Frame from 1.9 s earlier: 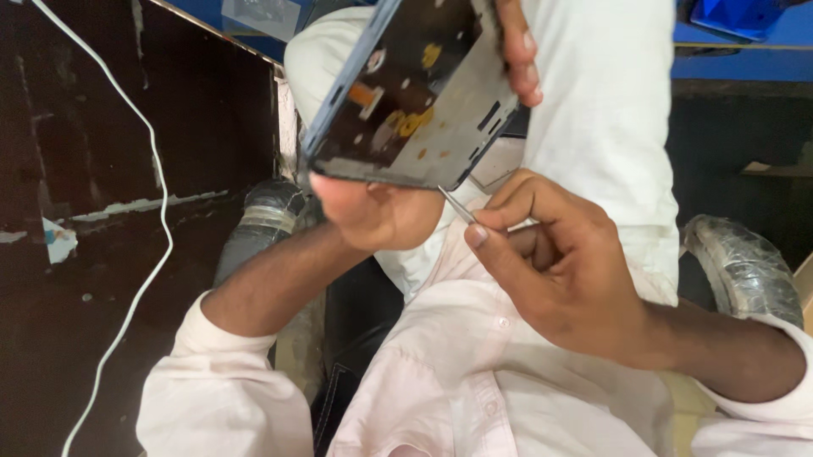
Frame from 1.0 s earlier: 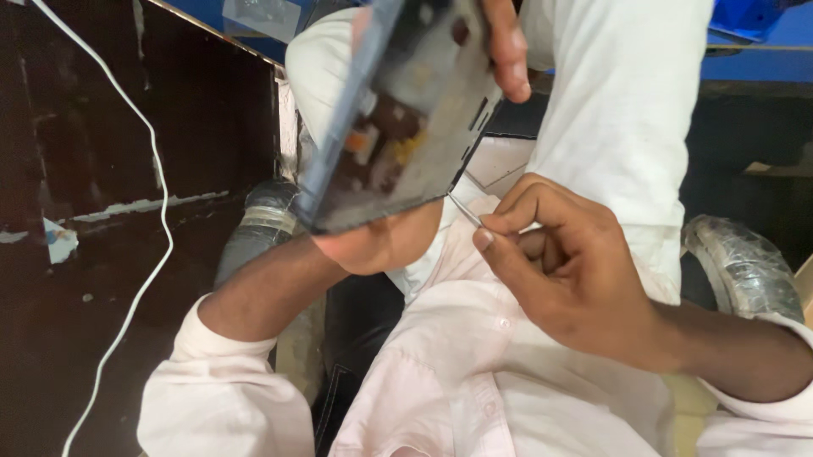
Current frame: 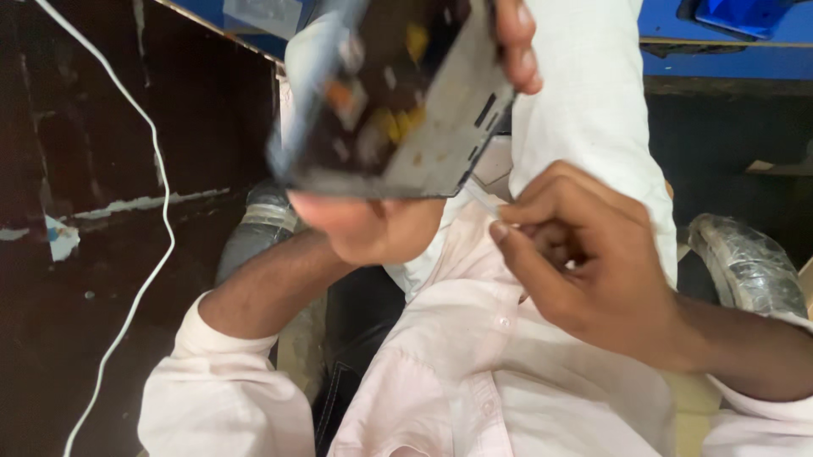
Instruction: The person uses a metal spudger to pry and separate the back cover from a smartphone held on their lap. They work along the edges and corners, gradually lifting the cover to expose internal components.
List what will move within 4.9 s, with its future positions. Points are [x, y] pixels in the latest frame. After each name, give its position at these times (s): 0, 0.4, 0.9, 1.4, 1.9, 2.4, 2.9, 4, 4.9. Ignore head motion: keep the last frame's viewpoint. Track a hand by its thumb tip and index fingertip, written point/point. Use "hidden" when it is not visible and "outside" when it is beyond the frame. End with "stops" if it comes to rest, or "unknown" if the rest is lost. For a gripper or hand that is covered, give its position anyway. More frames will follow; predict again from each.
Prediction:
smartphone chassis with exposed grey and black plate: [400, 95] [475, 77] [498, 86] [492, 87] [495, 84] [478, 86] [487, 96] [511, 107] [495, 78]
metal tweezers: [498, 218] [525, 247] [512, 232] [489, 221] [486, 214] [470, 204] [467, 202] [468, 219] [505, 238]
left hand: [266, 121]/[485, 40] [319, 16]/[516, 35] [367, 18]/[548, 47] [386, 8]/[541, 27] [399, 2]/[555, 13] [403, 8]/[543, 7] [432, 23]/[543, 39] [461, 25]/[564, 67] outside/[549, 13]
right hand: [500, 233]/[514, 231] [503, 246]/[511, 213] [489, 224]/[501, 201] [546, 234]/[509, 214] [530, 231]/[506, 219] [507, 221]/[487, 211] [502, 208]/[486, 205] [509, 221]/[489, 219] [470, 246]/[481, 203]

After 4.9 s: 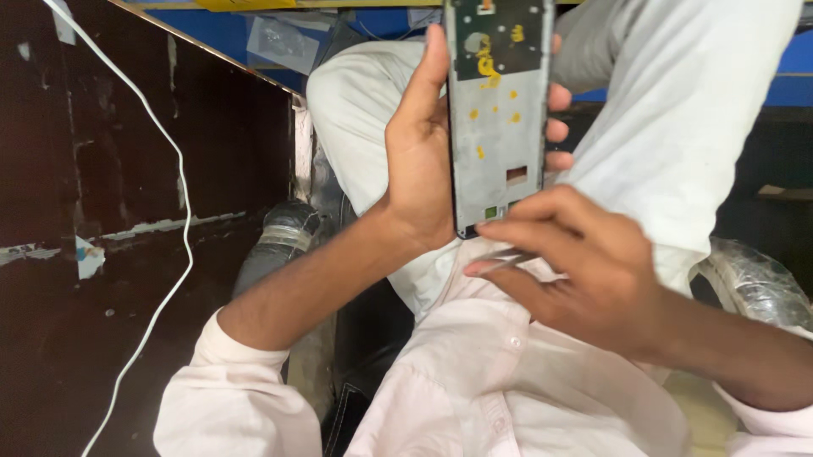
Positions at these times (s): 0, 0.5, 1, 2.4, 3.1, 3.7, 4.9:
smartphone chassis with exposed grey and black plate: [498, 108] [488, 116] [488, 117] [535, 194] [531, 190] [533, 193] [518, 198]
metal tweezers: [511, 258] [506, 249] [486, 269] [597, 148] [588, 139] [610, 112] [591, 138]
left hand: [425, 32]/[547, 50] [429, 77]/[517, 63] [426, 86]/[517, 74] [464, 111]/[585, 118] [464, 107]/[579, 117] [461, 127]/[582, 110] [437, 127]/[570, 128]
right hand: [477, 266]/[487, 224] [489, 244]/[489, 231] [496, 263]/[503, 245] [609, 171]/[633, 144] [593, 153]/[618, 135] [610, 136]/[627, 137] [584, 147]/[617, 148]

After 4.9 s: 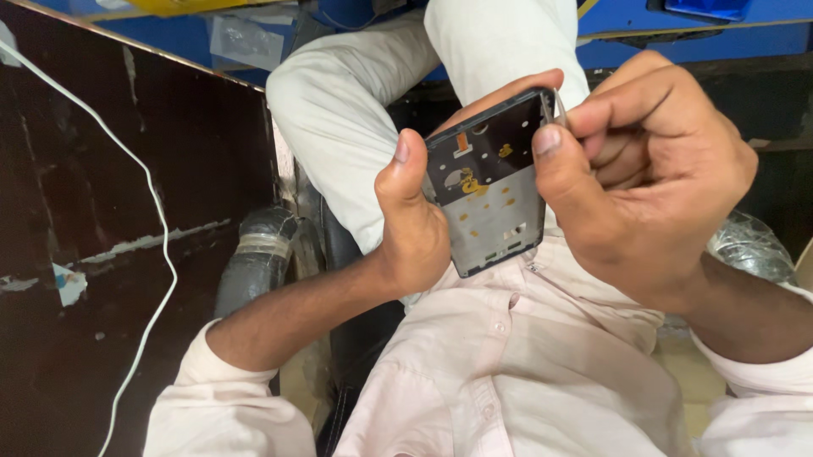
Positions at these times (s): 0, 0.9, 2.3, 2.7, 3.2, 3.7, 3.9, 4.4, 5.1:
smartphone chassis with exposed grey and black plate: [488, 185] [494, 200] [493, 196] [491, 198] [488, 199] [484, 199] [485, 197] [487, 204] [494, 205]
metal tweezers: [556, 116] [571, 119] [540, 145] [537, 142] [535, 143] [539, 139] [548, 134] [539, 148] [533, 150]
left hand: [395, 121]/[535, 107] [397, 146]/[543, 115] [405, 134]/[552, 114] [405, 132]/[550, 112] [406, 132]/[550, 112] [401, 143]/[543, 118] [405, 145]/[544, 117] [422, 142]/[551, 125] [447, 129]/[554, 130]
right hand: [550, 126]/[584, 124] [570, 136]/[602, 138] [532, 152]/[568, 137] [532, 150]/[566, 138] [530, 151]/[564, 136] [533, 147]/[564, 144] [538, 143]/[573, 141] [528, 149]/[561, 151] [524, 150]/[563, 160]

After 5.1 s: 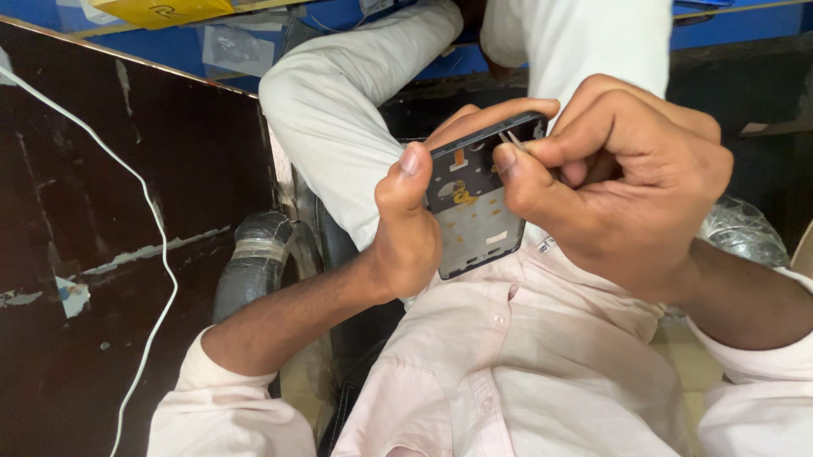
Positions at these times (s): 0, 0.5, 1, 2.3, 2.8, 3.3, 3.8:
smartphone chassis with exposed grey and black plate: [479, 201] [474, 199] [474, 201] [484, 192] [531, 131] [535, 214] [529, 150]
metal tweezers: [516, 145] [535, 125] hidden [596, 78] [717, 96] [646, 141] [696, 53]
left hand: [426, 128]/[537, 124] [402, 139]/[534, 114] [400, 166]/[527, 119] [385, 82]/[512, 89] [366, 64]/[489, 34] [468, 127]/[576, 142] [422, 148]/[549, 117]
right hand: [507, 145]/[546, 153] [518, 132]/[557, 153] [529, 132]/[566, 157] [582, 82]/[595, 41] [623, 147]/[642, 62] [598, 212]/[575, 139] [631, 99]/[626, 51]

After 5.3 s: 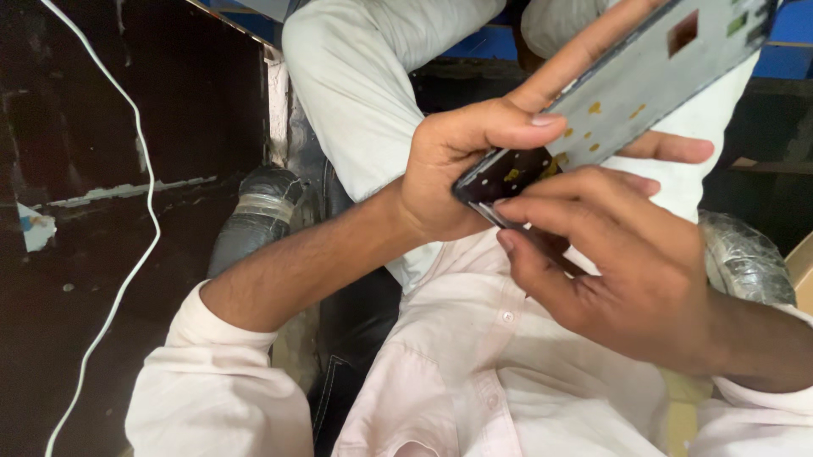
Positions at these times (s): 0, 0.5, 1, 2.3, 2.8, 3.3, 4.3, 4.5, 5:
smartphone chassis with exposed grey and black plate: [607, 102] [611, 113] [610, 122] [601, 115] [613, 120] [620, 127] [620, 147] [614, 153] [588, 139]
metal tweezers: [527, 237] [530, 241] [498, 211] [521, 222] [517, 216] [496, 226] [491, 231] [488, 231] [485, 221]
left hand: [538, 136]/[621, 29] [555, 121]/[623, 70] [572, 131]/[649, 86] [546, 131]/[631, 75] [555, 138]/[651, 74] [550, 148]/[648, 77] [568, 147]/[631, 142] [564, 130]/[628, 141] [545, 114]/[594, 124]
right hand: [513, 231]/[517, 206] [498, 234]/[514, 205] [496, 225]/[522, 200] [526, 229]/[526, 200] [530, 235]/[537, 203] [524, 250]/[512, 222] [525, 257]/[509, 232] [525, 259]/[508, 229] [509, 237]/[504, 226]

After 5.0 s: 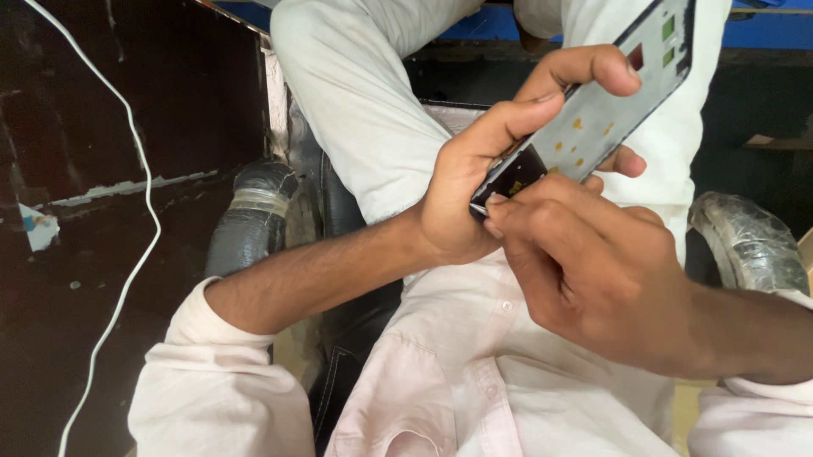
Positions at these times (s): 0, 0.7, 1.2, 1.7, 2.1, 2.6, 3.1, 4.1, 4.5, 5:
smartphone chassis with exposed grey and black plate: [588, 123] [561, 104] [570, 93] [565, 90] [551, 82] [546, 79] [546, 76] [518, 74] stops
metal tweezers: [481, 211] [487, 208] [487, 209] [550, 226] [548, 238] [485, 213] [491, 210] [481, 211] stops
left hand: [543, 97]/[594, 107] [527, 90]/[573, 40] [533, 93]/[577, 21] [510, 82]/outside [440, 5]/[641, 20] outside outside [389, 6]/[594, 1] [391, 1]/[589, 2] outside/[588, 0]
right hand: [506, 227]/[500, 216] [500, 231]/[508, 224] [501, 227]/[499, 215] [519, 228]/[539, 191] [509, 230]/[526, 207] [494, 235]/[511, 219] [502, 227]/[514, 211] [494, 229]/[504, 216] stops

